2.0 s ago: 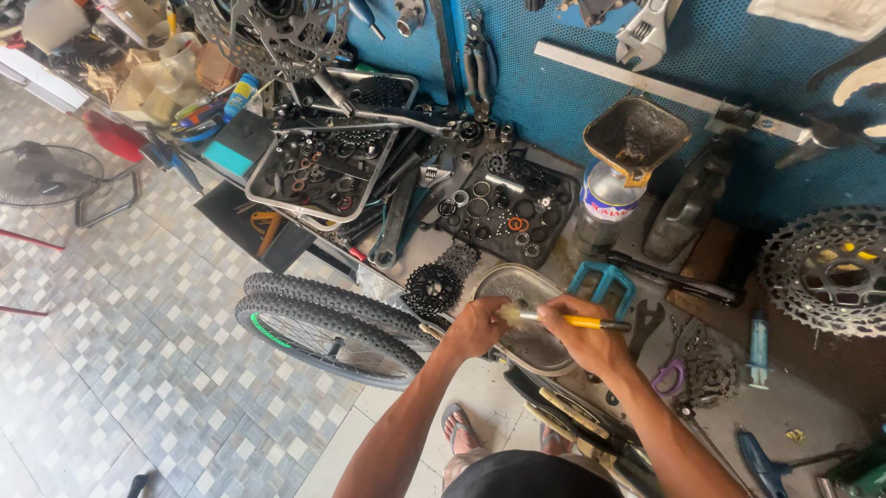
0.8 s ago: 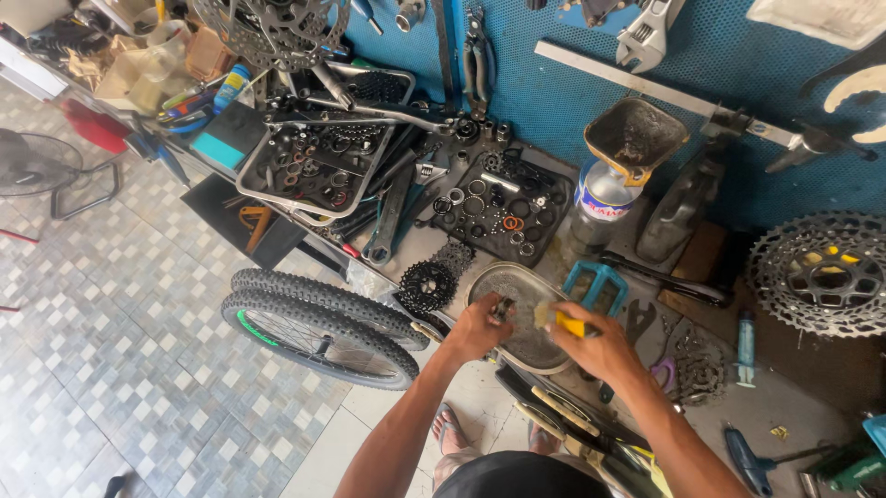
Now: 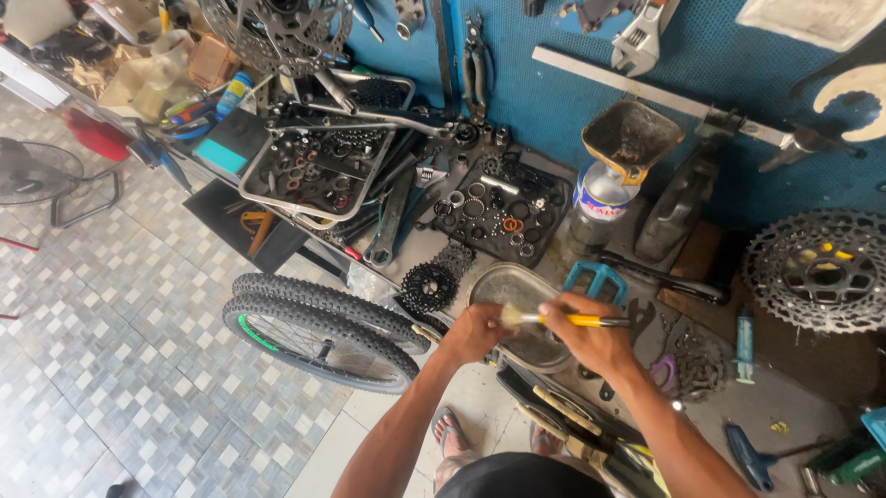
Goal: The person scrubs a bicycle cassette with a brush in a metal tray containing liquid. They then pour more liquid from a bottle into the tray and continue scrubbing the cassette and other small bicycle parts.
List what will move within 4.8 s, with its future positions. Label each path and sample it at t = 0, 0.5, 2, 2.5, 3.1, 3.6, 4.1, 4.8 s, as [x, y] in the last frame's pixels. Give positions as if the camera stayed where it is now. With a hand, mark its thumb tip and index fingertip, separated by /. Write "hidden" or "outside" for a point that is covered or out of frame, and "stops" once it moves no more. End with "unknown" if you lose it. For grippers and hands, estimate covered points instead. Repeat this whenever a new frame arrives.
small dark cylindrical bicycle part: [500, 321] [503, 316] [491, 318] [496, 309] [502, 301] [499, 309] [497, 311] [491, 313]
left hand: [517, 331]/[516, 318] [520, 327]/[512, 320] [508, 325]/[506, 313] [508, 312]/[506, 301] [505, 298]/[499, 306] [509, 316]/[496, 318] [511, 316]/[493, 314] [505, 317]/[488, 320]
right hand: [548, 304]/[551, 311] [547, 304]/[556, 314] [543, 315]/[544, 316] [551, 305]/[554, 313] [546, 334]/[547, 314] [670, 250]/[683, 240] [684, 160]/[720, 162] [674, 166]/[716, 171]

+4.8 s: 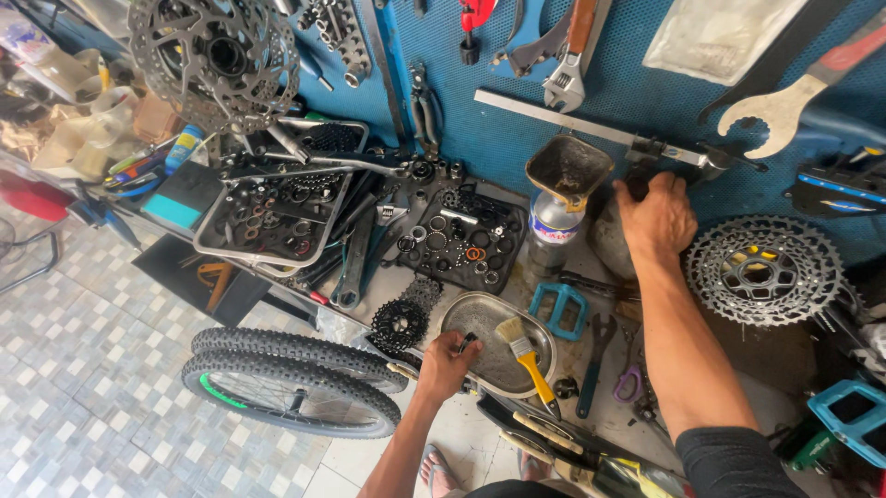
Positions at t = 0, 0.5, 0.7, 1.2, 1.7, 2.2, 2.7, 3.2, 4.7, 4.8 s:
small dark cylindrical bicycle part: [465, 342] [465, 339] [469, 335] [474, 332] [474, 328] [469, 325] [474, 328] [480, 318] [488, 319] [488, 319]
dark grimy plastic jug: [619, 224] [620, 228] [621, 229] [625, 232] [631, 233] [631, 233] [640, 239] [642, 291] [559, 329] [559, 328]
left hand: [479, 344]/[463, 349] [478, 342]/[462, 335] [479, 342]/[473, 348] [477, 341]/[478, 339] [472, 332]/[476, 335] [461, 325]/[466, 327] [478, 336]/[476, 340] [483, 329]/[472, 318] [494, 329]/[487, 326] [494, 330]/[486, 328]
right hand: [616, 187]/[652, 188] [615, 187]/[652, 182] [620, 194]/[645, 178] [619, 190]/[647, 175] [709, 200]/[702, 210] [670, 229]/[684, 215] [663, 231]/[688, 231] [655, 284]/[680, 261] [529, 334]/[507, 310] [533, 331]/[510, 310]

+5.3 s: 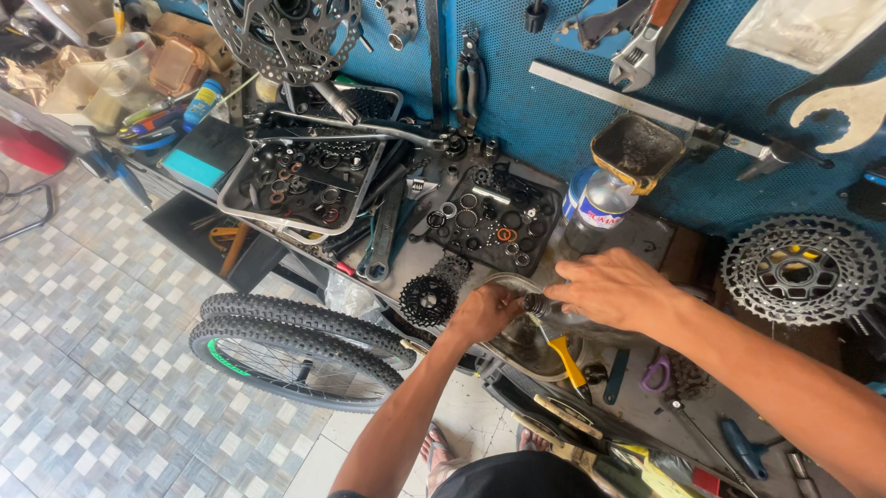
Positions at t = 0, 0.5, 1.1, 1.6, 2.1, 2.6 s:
small dark cylindrical bicycle part: [518, 303] [517, 310] [516, 317] [504, 317] [502, 323] [500, 315]
dark grimy plastic jug: [598, 315] [601, 314] [658, 280] [675, 223] [655, 223] [643, 222]
left hand: [522, 305]/[509, 309] [525, 310]/[522, 302] [517, 298]/[509, 311] [506, 300]/[498, 317] [505, 331]/[498, 313] [495, 323]/[498, 305]
right hand: [571, 311]/[548, 290] [572, 310]/[551, 289] [672, 265]/[681, 229] [698, 212]/[722, 194] [665, 216]/[690, 207] [652, 214]/[683, 206]

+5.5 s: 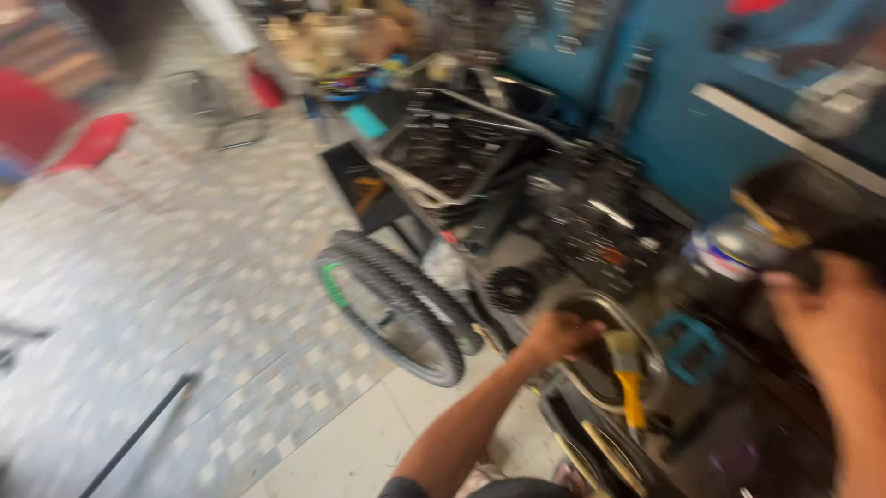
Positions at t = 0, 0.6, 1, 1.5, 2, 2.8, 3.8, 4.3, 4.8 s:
yellow-handled paintbrush: [629, 376] [630, 370] [632, 350] [639, 352] [663, 396] [688, 399] [643, 361] [629, 363] [636, 354]
small dark cylindrical bicycle part: hidden [583, 331] [584, 334] [574, 344] [631, 323] hidden [580, 333] [572, 339] [574, 331]
left hand: [602, 326]/[591, 336] [584, 333]/[588, 327] [581, 342]/[586, 337] [585, 346]/[581, 335] [620, 352]/[624, 333] [562, 314]/[565, 293] [575, 335]/[584, 322] [579, 336]/[582, 324] [577, 331]/[583, 316]
right hand: [769, 287]/[813, 265] [631, 426]/[653, 401] [612, 355]/[631, 343] [626, 347]/[630, 342] [645, 389]/[651, 381] [663, 390]/[668, 382] [627, 354]/[627, 362] [608, 364]/[616, 351] [634, 341]/[623, 345]

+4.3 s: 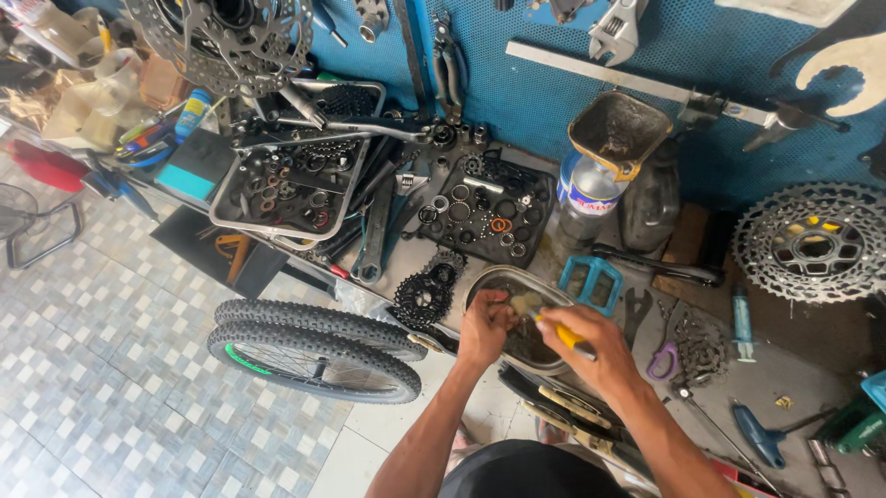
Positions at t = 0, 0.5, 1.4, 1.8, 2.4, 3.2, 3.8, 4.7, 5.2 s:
yellow-handled paintbrush: [556, 329] [558, 308] [536, 339] [557, 319] [558, 319] [550, 342] [588, 317] [559, 331] [576, 330]
right hand: [540, 331]/[541, 315] [552, 293]/[545, 299] [530, 347]/[523, 328] [543, 308]/[539, 316] [544, 318]/[535, 305] [537, 348]/[531, 329] [575, 311]/[568, 313] [543, 332]/[541, 314] [561, 333]/[558, 321]

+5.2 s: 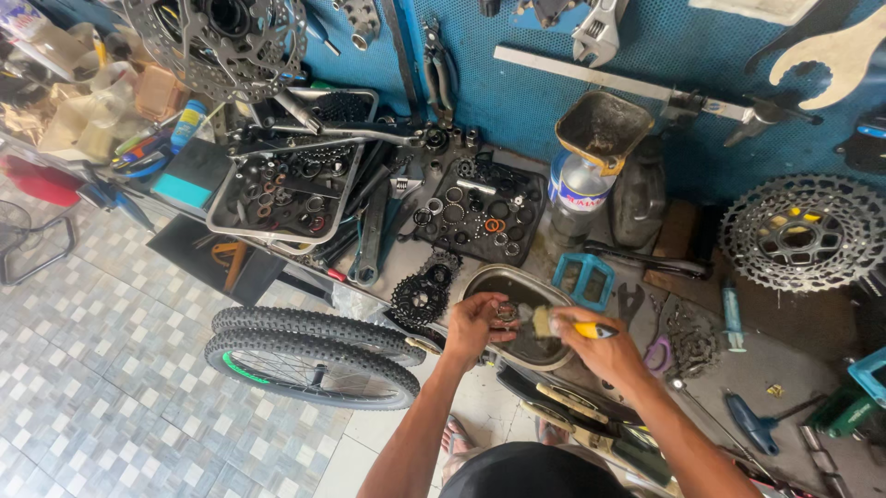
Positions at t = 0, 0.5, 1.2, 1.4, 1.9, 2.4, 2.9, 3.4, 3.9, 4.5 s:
yellow-handled paintbrush: [572, 326] [551, 322] [549, 337] [564, 332] [591, 356] [573, 358] [555, 350] [562, 350] [573, 359] [573, 359]
purple-handled scissors: [659, 354] [659, 354] [659, 354] [659, 354] [659, 354] [659, 354] [659, 354] [659, 354] [645, 361] [625, 378]
slim metal ratchet wrench: [712, 419] [712, 419] [712, 419] [712, 419] [712, 419] [712, 419] [712, 419] [712, 419] [703, 414] [811, 417]
left hand: [494, 303]/[505, 299] [499, 320]/[502, 301] [498, 304]/[499, 292] [495, 303]/[496, 293] [548, 315]/[543, 300] [413, 302]/[416, 289] [493, 298]/[486, 279] [619, 361]/[642, 346] [618, 353]/[639, 355] [604, 374]/[610, 374]
right hand: [557, 329]/[553, 318] [538, 309]/[531, 308] [531, 328]/[528, 321] [545, 329]/[546, 318] [571, 349]/[572, 338] [556, 361]/[559, 345] [537, 368]/[558, 336] [588, 373]/[600, 363] [684, 431]/[695, 414] [794, 439]/[804, 434]

